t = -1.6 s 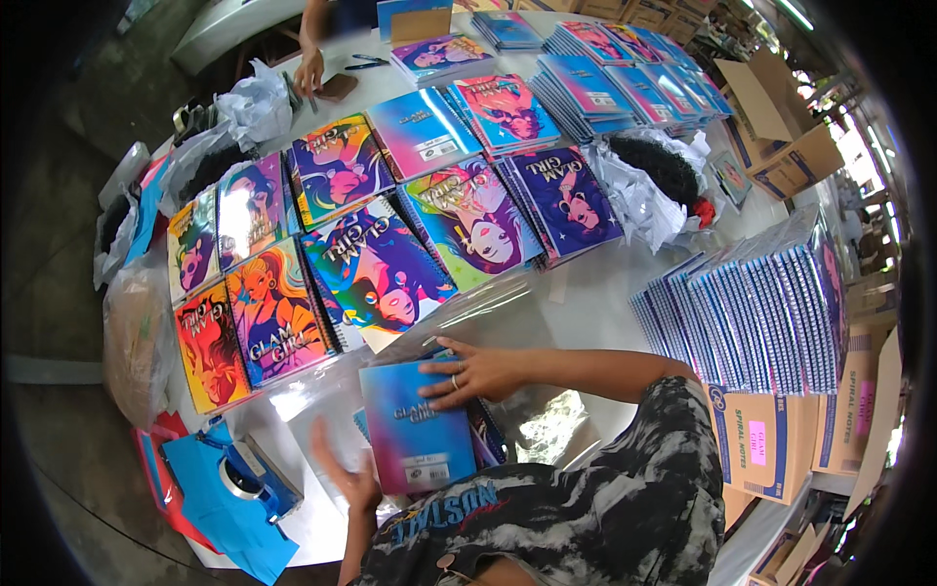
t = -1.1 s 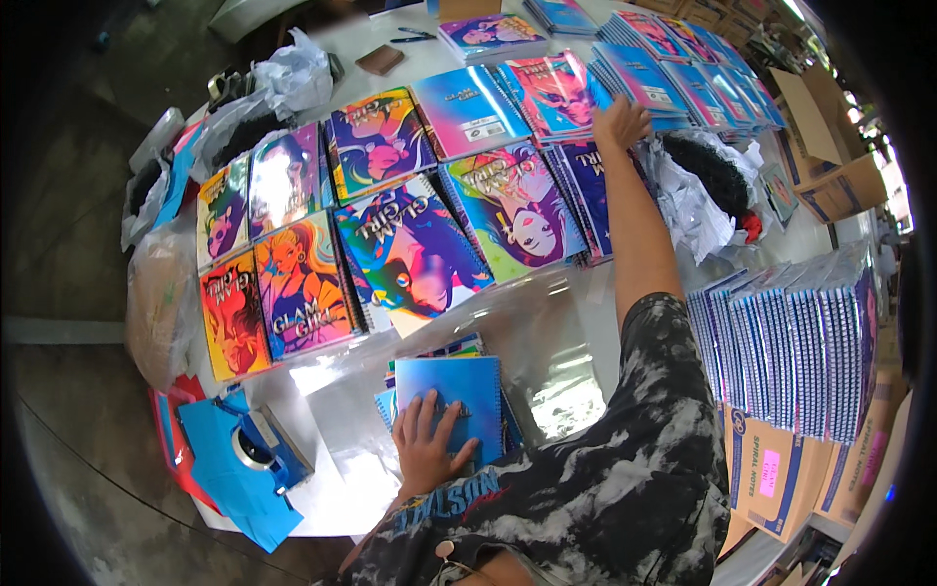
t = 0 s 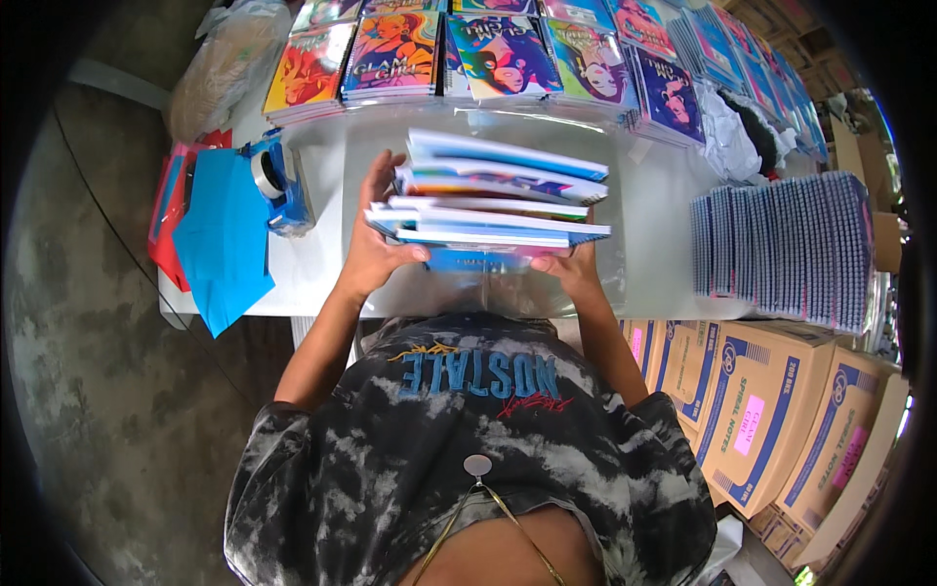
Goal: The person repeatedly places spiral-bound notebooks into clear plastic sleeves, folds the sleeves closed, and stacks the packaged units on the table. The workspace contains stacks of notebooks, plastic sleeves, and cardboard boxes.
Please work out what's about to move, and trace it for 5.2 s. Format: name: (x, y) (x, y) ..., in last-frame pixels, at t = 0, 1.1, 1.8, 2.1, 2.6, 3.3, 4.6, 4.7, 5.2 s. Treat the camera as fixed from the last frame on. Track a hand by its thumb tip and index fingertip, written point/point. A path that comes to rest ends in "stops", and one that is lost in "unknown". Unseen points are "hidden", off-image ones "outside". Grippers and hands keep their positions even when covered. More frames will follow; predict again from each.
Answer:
stack of spiral notebooks: (490, 202) (489, 211) (490, 210) (492, 229) (491, 185) (483, 190) (487, 189) (483, 200) (477, 201)
clear plastic sheet: (483, 286) (483, 286) (483, 286) (483, 286) (483, 286) (492, 216) (507, 194) (499, 196) (493, 188)
left hand: (431, 258)/(387, 159) (447, 256)/(426, 202) (446, 265)/(426, 197) (466, 274)/(434, 206) (476, 232)/(448, 201) (371, 192)/(347, 189) (486, 190)/(483, 191) (502, 211)/(502, 194) (478, 83)/(462, 83)
right hand: (530, 262)/(553, 189) (520, 257)/(561, 206) (581, 258)/(609, 169) (519, 272)/(554, 189) (501, 240)/(522, 203) (595, 211)/(611, 202) (522, 182)/(515, 187) (504, 192)/(498, 198) (473, 198)/(480, 203)

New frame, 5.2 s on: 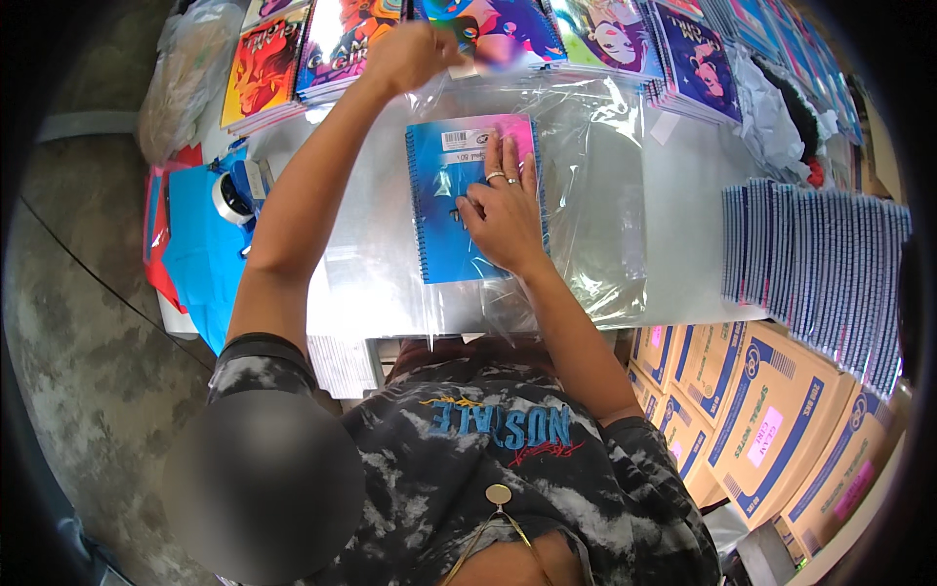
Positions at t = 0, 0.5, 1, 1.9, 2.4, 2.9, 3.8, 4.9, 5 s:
stack of spiral notebooks: (471, 198) (472, 192) (481, 195) (480, 191) (480, 194) (484, 179) (454, 165) (457, 159) (456, 158)
clear plastic sheet: (477, 208) (483, 205) (477, 218) (467, 213) (475, 211) (483, 199) (451, 180) (452, 182) (446, 187)
left hand: (460, 57)/(441, 57) (417, 121)/(397, 94) (457, 172)/(434, 132) (253, 277)/(264, 268) (474, 173)/(435, 168) (426, 143)/(426, 150) (462, 212)/(440, 168) (438, 215)/(467, 184) (432, 244)/(454, 224)
right hand: (464, 201)/(474, 203) (463, 195)/(474, 200) (466, 205)/(474, 207) (477, 204)/(464, 127) (480, 214)/(471, 111) (546, 160)/(553, 151) (503, 181)/(549, 128) (472, 195)/(463, 186) (472, 203)/(466, 203)

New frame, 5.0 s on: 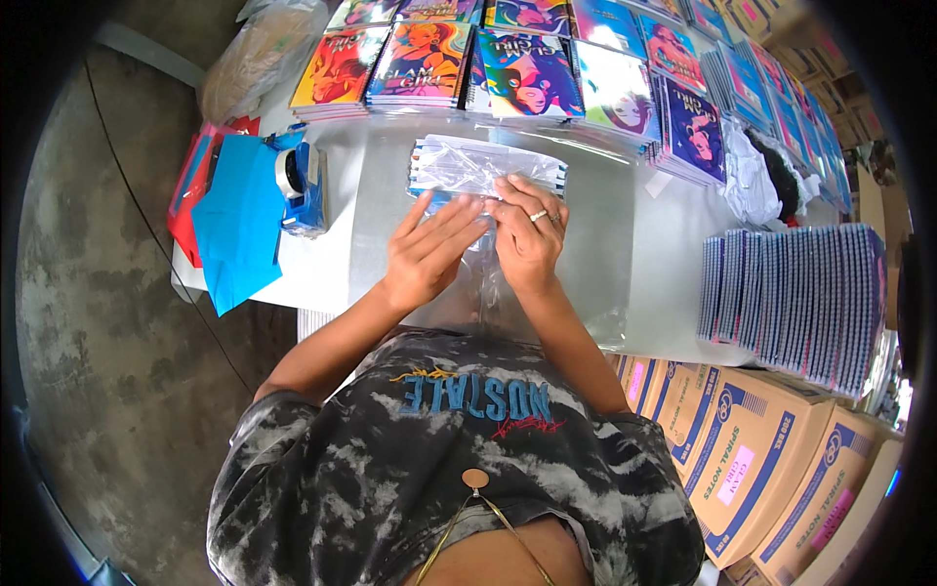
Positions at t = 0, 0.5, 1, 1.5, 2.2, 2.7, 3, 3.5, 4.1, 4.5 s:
stack of spiral notebooks: (486, 173) (479, 188) (482, 185) (470, 186) (458, 184) (458, 175) (466, 178) (456, 175) stops
clear plastic sheet: (483, 179) (468, 203) (475, 199) (468, 191) (456, 171) (458, 168) (467, 159) (459, 157) (459, 180) (456, 182)
left hand: (455, 235)/(478, 218) (285, 207)/(300, 213) (391, 187)/(418, 201) (512, 251)/(505, 273) (443, 157)/(424, 141) (410, 183)/(392, 143) (459, 201)/(456, 174) (451, 94)/(457, 97) (451, 231)/(458, 232) (289, 199)/(294, 208)
right hand: (494, 206)/(490, 203) (493, 202)/(495, 213) (492, 206)/(490, 217) (449, 190)/(455, 118) (495, 149)/(508, 143) (442, 214)/(447, 169) (510, 184)/(544, 151) (467, 205)/(460, 176) (488, 198)/(477, 193) (487, 194)/(481, 200)

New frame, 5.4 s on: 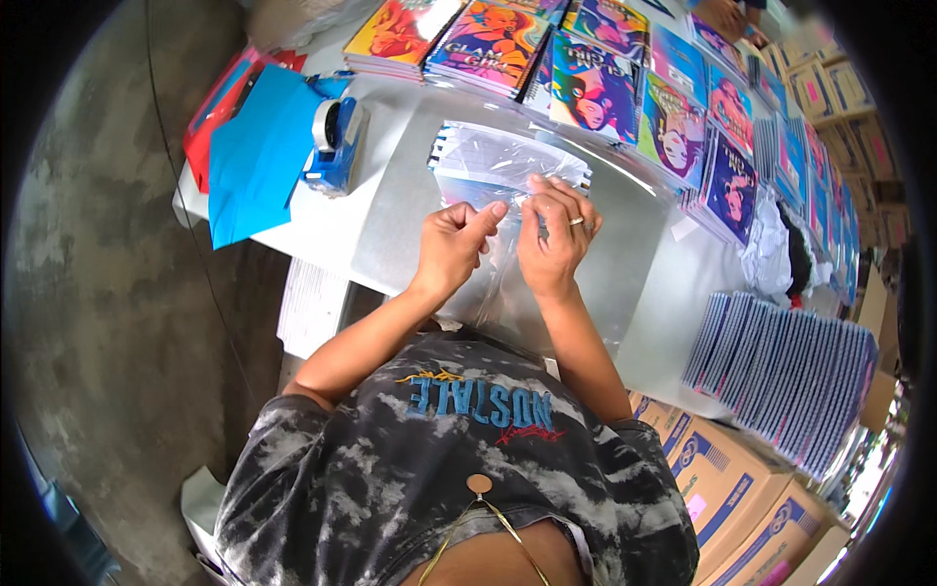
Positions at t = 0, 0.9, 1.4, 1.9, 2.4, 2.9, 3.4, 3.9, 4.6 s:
stack of spiral notebooks: (509, 171) (872, 411) (861, 412) (867, 407) stops
clear plastic sheet: (509, 176) (876, 435) (865, 424) (876, 401) (876, 401) hidden hidden hidden hidden
dark purple notebook: (731, 190) (731, 190) (731, 190) (738, 244) (735, 369) (565, 225) (573, 198) (573, 198) hidden
lime green illustrated notebook: (672, 130) (672, 130) (672, 130) (672, 130) (685, 127) (517, 203) (521, 175) (521, 175) hidden
navy and teal illustrated notebook: (593, 92) (593, 92) (593, 92) (593, 92) (593, 92) (593, 92) (588, 87) (585, 121) (547, 213)
orange illustrated notebook: (488, 47) (488, 47) (488, 47) (488, 47) (488, 47) (488, 47) (489, 42) (402, 56) (472, 177)

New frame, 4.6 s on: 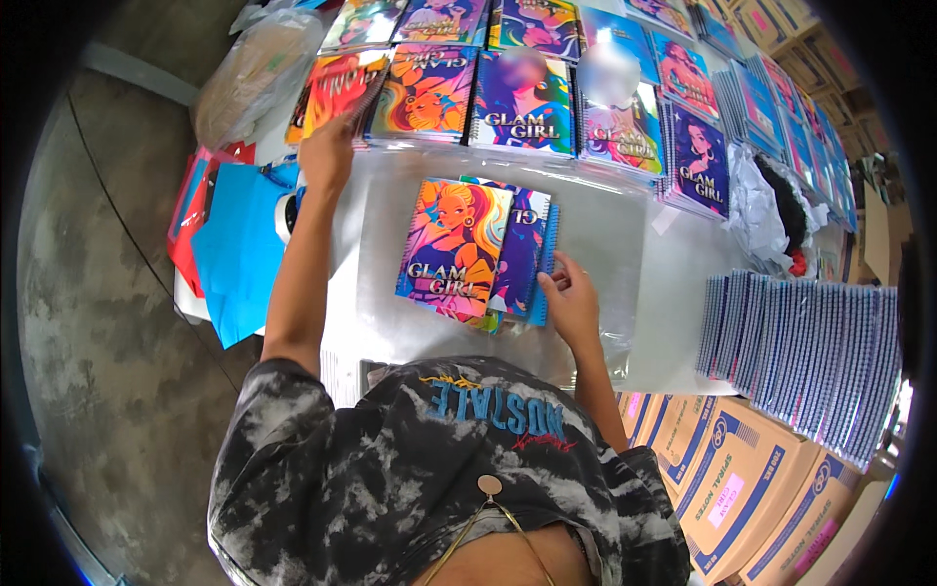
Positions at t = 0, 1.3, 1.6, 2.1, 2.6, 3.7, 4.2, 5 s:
red and yellow notebook: (340, 91) (489, 264) (489, 264) hidden hidden hidden hidden hidden
yellow and purple notebook: (536, 26) (552, 6) (744, 88) (500, 248) hidden hidden hidden hidden
violet and pink illustrated notebook: (442, 19) (439, 16) (420, 8) (379, 201) (472, 250) hidden hidden hidden
blue and pink gradient notebook: (618, 44) (618, 44) (618, 44) (618, 44) (614, 41) (482, 273) (473, 275) hidden
pink and blue illustrated notebook: (685, 76) (685, 76) (685, 76) (685, 76) (685, 76) (685, 76) (608, 104) hidden
left hand: (346, 137)/(346, 117) (427, 12)/(391, 14) outside (370, 219)/(374, 222) (441, 265)/(403, 236) (474, 279)/(443, 223) (384, 238)/(390, 215) (464, 301)/(420, 219)
right hand: (541, 277)/(556, 257) (558, 14)/(577, 9) (791, 140)/(789, 129) (537, 264)/(545, 248) (629, 91)/(637, 92) (681, 111)/(687, 115) (682, 118)/(683, 108) (522, 338)/(555, 274)

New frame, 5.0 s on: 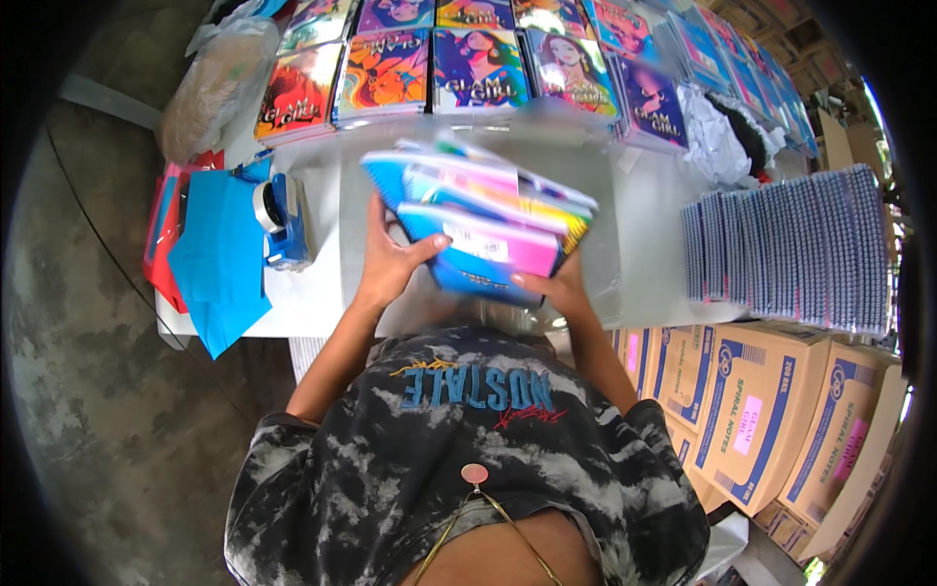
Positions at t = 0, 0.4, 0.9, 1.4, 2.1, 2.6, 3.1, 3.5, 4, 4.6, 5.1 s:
stack of spiral notebooks: (480, 220) (490, 236) (490, 237) (489, 275) (475, 204) stops
left hand: (452, 242)/(397, 179) (461, 277)/(410, 186) (458, 275)/(435, 227) (451, 269)/(445, 241) (385, 203)/(360, 203) (384, 202)/(366, 185) (398, 240)/(391, 239) (421, 218)/(412, 232) (457, 227)/(468, 185) (516, 102)/(503, 94) (455, 192)/(440, 159)
right hand: (515, 273)/(536, 209) (518, 283)/(558, 196) (537, 284)/(541, 198) (516, 254)/(515, 232) (570, 210)/(580, 212) (581, 201)/(599, 199) (605, 199)/(603, 201) (556, 205)/(563, 218) (463, 221)/(475, 228) (466, 220)/(479, 224) (472, 213)/(473, 219)

